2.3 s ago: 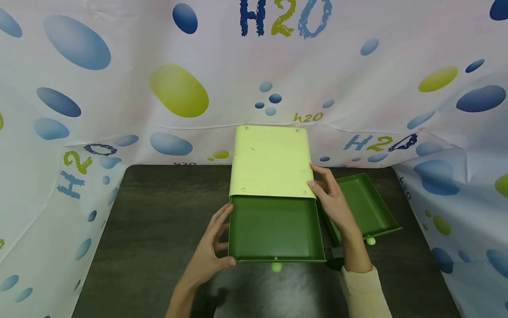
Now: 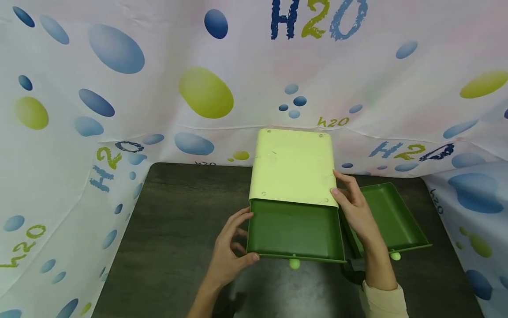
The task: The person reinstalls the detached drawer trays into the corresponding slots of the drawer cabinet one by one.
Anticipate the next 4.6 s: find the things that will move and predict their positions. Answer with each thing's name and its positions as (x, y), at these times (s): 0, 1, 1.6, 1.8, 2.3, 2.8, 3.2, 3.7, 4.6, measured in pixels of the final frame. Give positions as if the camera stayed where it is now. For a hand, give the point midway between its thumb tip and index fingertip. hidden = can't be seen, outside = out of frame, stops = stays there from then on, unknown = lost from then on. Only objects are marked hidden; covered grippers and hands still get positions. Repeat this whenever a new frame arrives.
green drawer tray with round knob: (294, 228) (294, 224) (295, 223) (294, 221) (294, 219) (294, 216) (293, 215) (294, 214) (293, 210)
left hand: (255, 232) (256, 227) (257, 226) (257, 225) (258, 223) (258, 219) (252, 219) (252, 217) (248, 211)

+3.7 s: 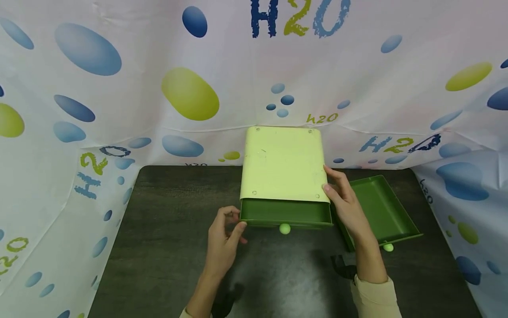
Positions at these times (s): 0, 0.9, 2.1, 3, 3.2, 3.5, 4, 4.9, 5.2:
left hand: (243, 217) (240, 211) (239, 199) (249, 193) (251, 192) (251, 192) (255, 188) (258, 183) (260, 182)
right hand: (325, 176) (325, 176) (325, 177) (342, 175) (351, 176) (356, 177) (382, 189) (405, 198) (406, 199)

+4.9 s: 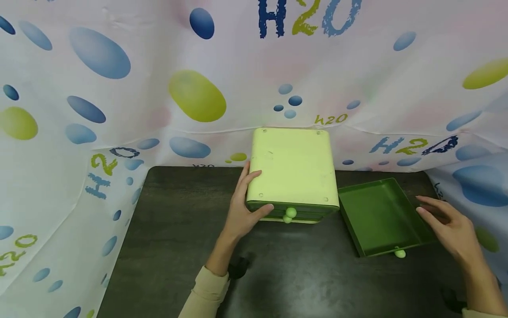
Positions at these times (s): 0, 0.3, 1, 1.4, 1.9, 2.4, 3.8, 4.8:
green drawer tray with round knob: (384, 217) (384, 217) (384, 217) (385, 215) (385, 216) (385, 217) (388, 216) (387, 228)
right hand: (418, 201) (419, 203) (417, 208) (412, 210) (410, 210) (410, 211) (414, 212) (415, 224)

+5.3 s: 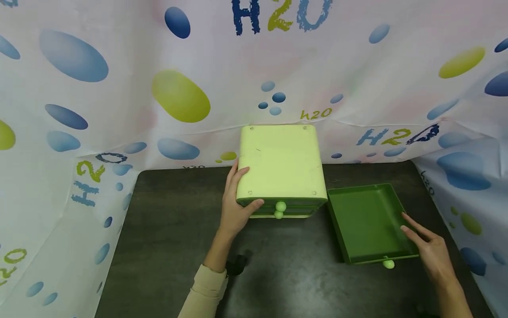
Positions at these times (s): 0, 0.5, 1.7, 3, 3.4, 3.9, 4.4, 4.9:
green drawer tray with round knob: (372, 223) (373, 233) (362, 251) (345, 256) (335, 258) (329, 258) (320, 256) (307, 258)
right hand: (404, 220) (405, 227) (394, 246) (374, 253) (365, 255) (358, 256) (348, 258) (335, 260)

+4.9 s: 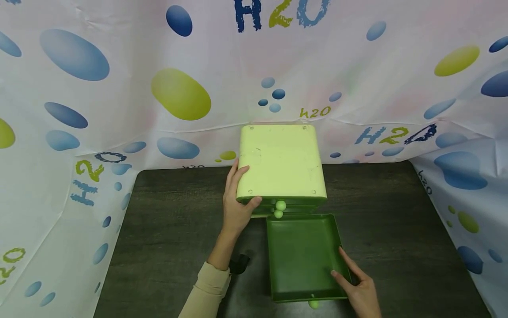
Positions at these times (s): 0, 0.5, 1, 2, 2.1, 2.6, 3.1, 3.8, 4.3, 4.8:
green drawer tray with round knob: (307, 257) (292, 262) (285, 260) (280, 250) (280, 249) (280, 246) (278, 240) (279, 235) (278, 233) (279, 231)
right hand: (335, 258) (319, 262) (313, 260) (307, 251) (307, 251) (304, 258) (303, 252) (307, 241) (305, 237) (304, 232)

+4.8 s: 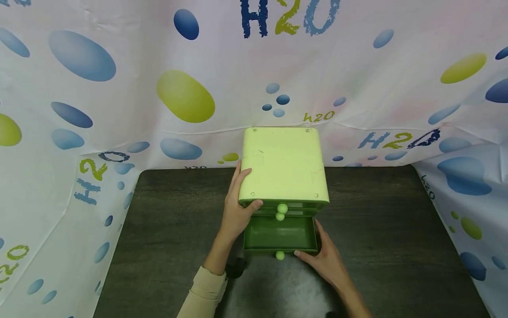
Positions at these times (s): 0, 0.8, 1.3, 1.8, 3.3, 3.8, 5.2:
green drawer tray with round knob: (280, 233) (280, 230) (279, 227) (279, 226) (279, 224) stops
right hand: (306, 234) (307, 227) (307, 224) (307, 222) (302, 217) stops

